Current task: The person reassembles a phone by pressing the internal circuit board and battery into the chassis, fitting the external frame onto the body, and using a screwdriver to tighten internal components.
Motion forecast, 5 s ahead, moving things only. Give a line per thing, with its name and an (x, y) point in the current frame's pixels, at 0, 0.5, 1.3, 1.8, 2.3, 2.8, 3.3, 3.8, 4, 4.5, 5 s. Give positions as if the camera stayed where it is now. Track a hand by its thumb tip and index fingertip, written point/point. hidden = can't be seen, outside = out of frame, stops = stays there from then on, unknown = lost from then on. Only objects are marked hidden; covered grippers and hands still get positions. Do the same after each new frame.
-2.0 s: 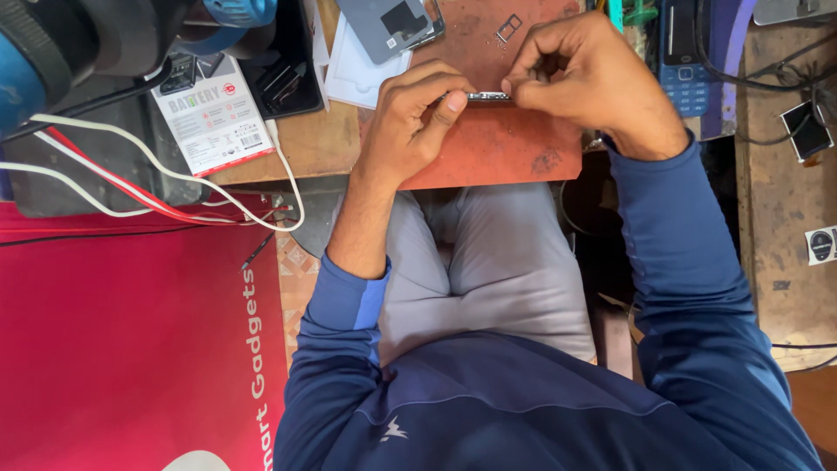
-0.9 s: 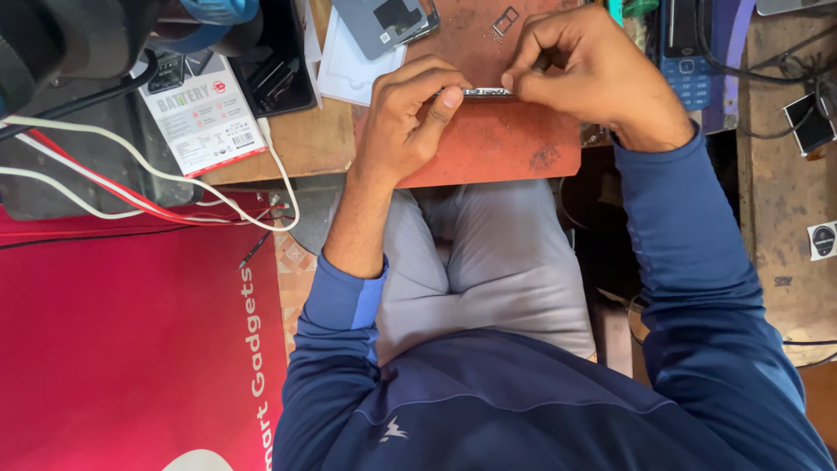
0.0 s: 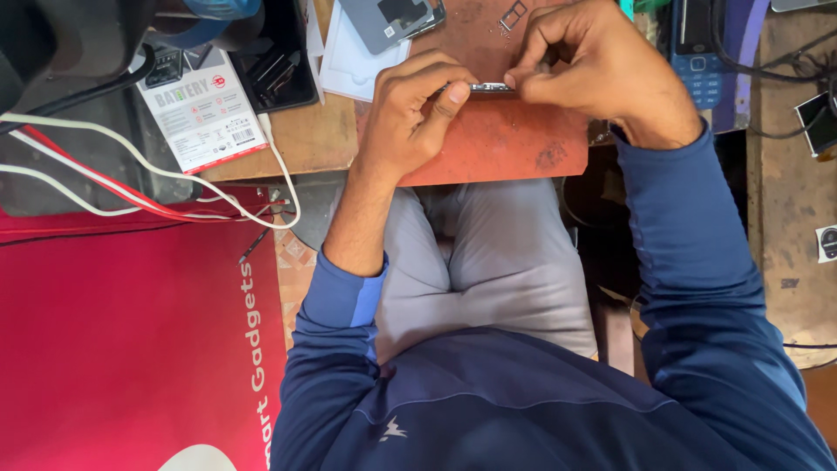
left hand: (470, 83)/(470, 83) (469, 81)/(470, 80) (470, 84)/(471, 82) (471, 85)/(470, 82) (473, 82)/(469, 84) (476, 90)/(472, 73) (478, 95)/(463, 86) stops
right hand: (520, 86)/(521, 82) (516, 74)/(522, 83) (518, 84)/(519, 83) (514, 88)/(521, 85) (528, 75)/(518, 67) (522, 83)/(515, 63) (521, 83)/(515, 64) (516, 87)/(520, 68) (521, 74)/(529, 59) (523, 85)/(521, 69) (523, 88)/(523, 73)

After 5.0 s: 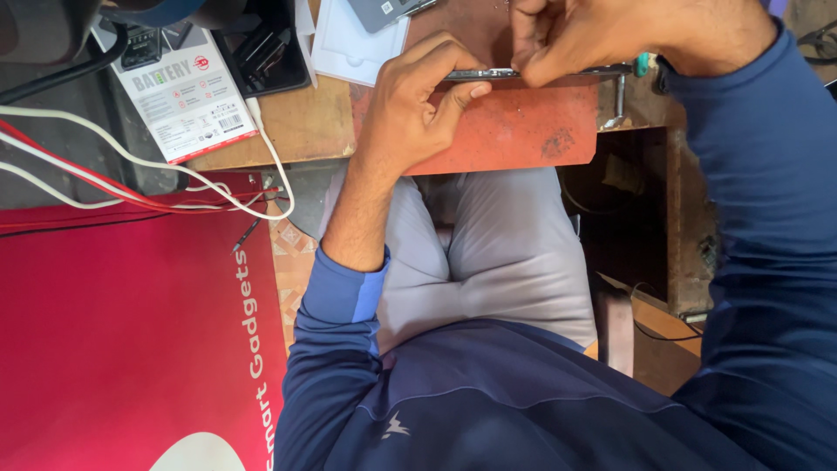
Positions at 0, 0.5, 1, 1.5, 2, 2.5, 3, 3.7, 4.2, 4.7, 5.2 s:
left hand: (483, 85)/(469, 76) (482, 75)/(467, 78) (485, 73)/(464, 82) (486, 74)/(466, 81) (487, 71)/(466, 83) (481, 67)/(463, 84) (478, 66)/(463, 79) (476, 67)/(461, 83) (479, 74)/(459, 86) (483, 73)/(460, 83) (485, 72)/(464, 83)
right hand: (527, 72)/(528, 56) (525, 76)/(522, 56) (525, 74)/(521, 57) (523, 75)/(522, 60) (528, 70)/(526, 59) (542, 59)/(525, 58) (520, 99)/(552, 85) (517, 100)/(547, 91) (519, 111)/(540, 82) (531, 77)/(527, 74) (526, 77)/(530, 73)

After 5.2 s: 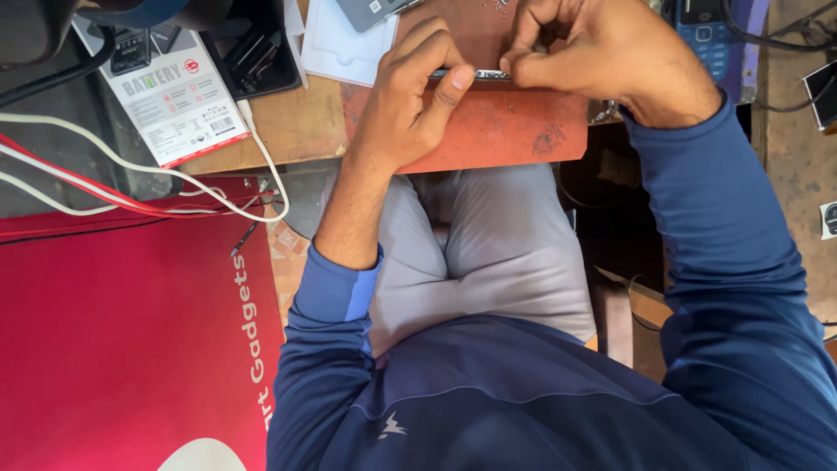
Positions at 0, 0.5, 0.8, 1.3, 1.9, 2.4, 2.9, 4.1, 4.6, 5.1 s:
opened smartphone chassis: (523, 75) (524, 76) (524, 76) (526, 79) (524, 80) (524, 80) (522, 89) (471, 104) (460, 60) (455, 59)
left hand: (472, 68)/(452, 80) (473, 68)/(453, 80) (473, 69)/(453, 79) (476, 71)/(453, 80) (476, 71)/(451, 83) (475, 72)/(451, 83) (479, 87)/(460, 86) (458, 111)/(438, 77) (440, 49)/(414, 22) (439, 46)/(412, 15)
right hand: (513, 73)/(518, 68) (517, 76)/(518, 71) (514, 73)/(516, 70) (524, 75)/(515, 61) (516, 82)/(519, 66) (520, 75)/(516, 61) (531, 105)/(518, 75) (517, 122)/(504, 87) (597, 36)/(602, 27) unknown

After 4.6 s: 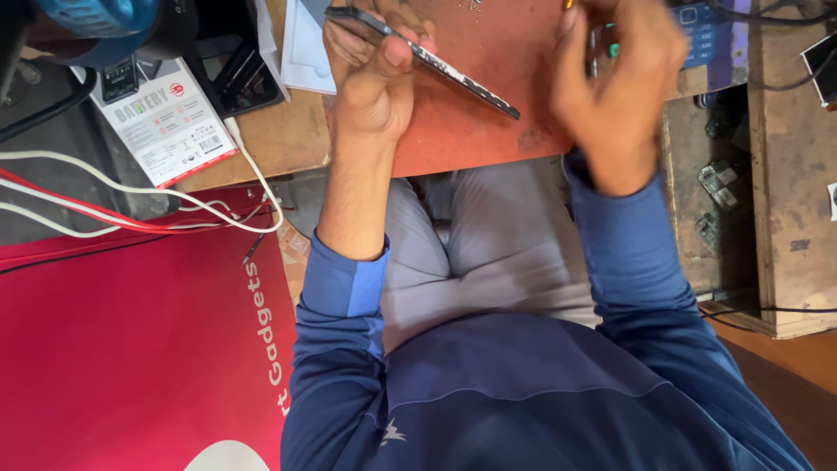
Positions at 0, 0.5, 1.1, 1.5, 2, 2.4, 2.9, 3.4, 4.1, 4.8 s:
orange precision screwdriver: (569, 4) (565, 8) (559, 13) (555, 17) (543, 34) (540, 31) (540, 34) (542, 34) (543, 31) (554, 43)
left hand: (403, 51)/(378, 24) (402, 47)/(375, 18) (400, 48)/(374, 22) (401, 46)/(372, 23) (403, 51)/(375, 39) (404, 53)/(377, 39) (404, 55)/(379, 42) (404, 53)/(379, 39) (403, 53)/(379, 39) (403, 53)/(388, 30)

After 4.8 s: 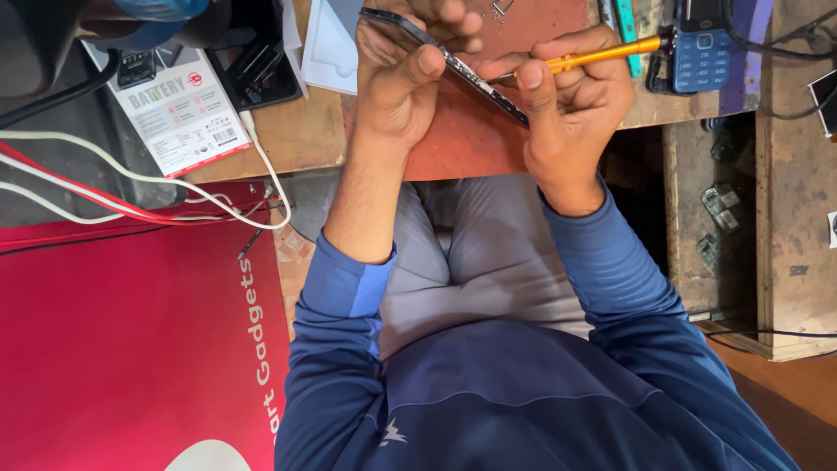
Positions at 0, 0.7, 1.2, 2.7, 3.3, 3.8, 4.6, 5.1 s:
opened smartphone chassis: (451, 63) (442, 64) (442, 64) (467, 32) (490, 48) (461, 77) (451, 137) (445, 203)
orange precision screwdriver: (586, 59) (587, 91) (586, 89) hidden outside stops
left hand: (435, 59)/(420, 35) (438, 70)/(412, 44) (440, 69)/(413, 45) (431, 19)/outside (456, 92)/outside (437, 132)/(429, 10) (458, 140)/(416, 85) (448, 202)/(415, 160)
right hand: (531, 67)/(546, 54) (521, 93)/(543, 76) (518, 91)/(540, 74) unknown

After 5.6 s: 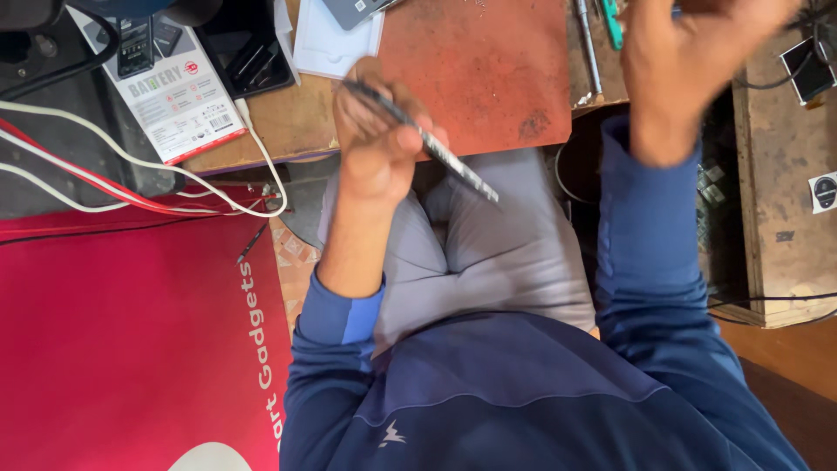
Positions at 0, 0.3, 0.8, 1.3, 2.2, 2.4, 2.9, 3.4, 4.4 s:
opened smartphone chassis: (422, 137) (444, 81) (441, 85) (445, 84) (448, 74) (448, 71) (420, 70) (446, 84) (419, 51)
black tweezers: hidden (547, 45) (584, 83) (573, 78) (577, 98) (581, 102) (554, 84) (570, 115) (529, 86)
left hand: (414, 134)/(383, 95) (430, 56)/(405, 21) (412, 64)/(394, 28) (428, 60)/(404, 33) (429, 58)/(403, 17) (425, 56)/(399, 16) (379, 54)/(372, 47) (406, 71)/(395, 84) (408, 34)/(396, 15)

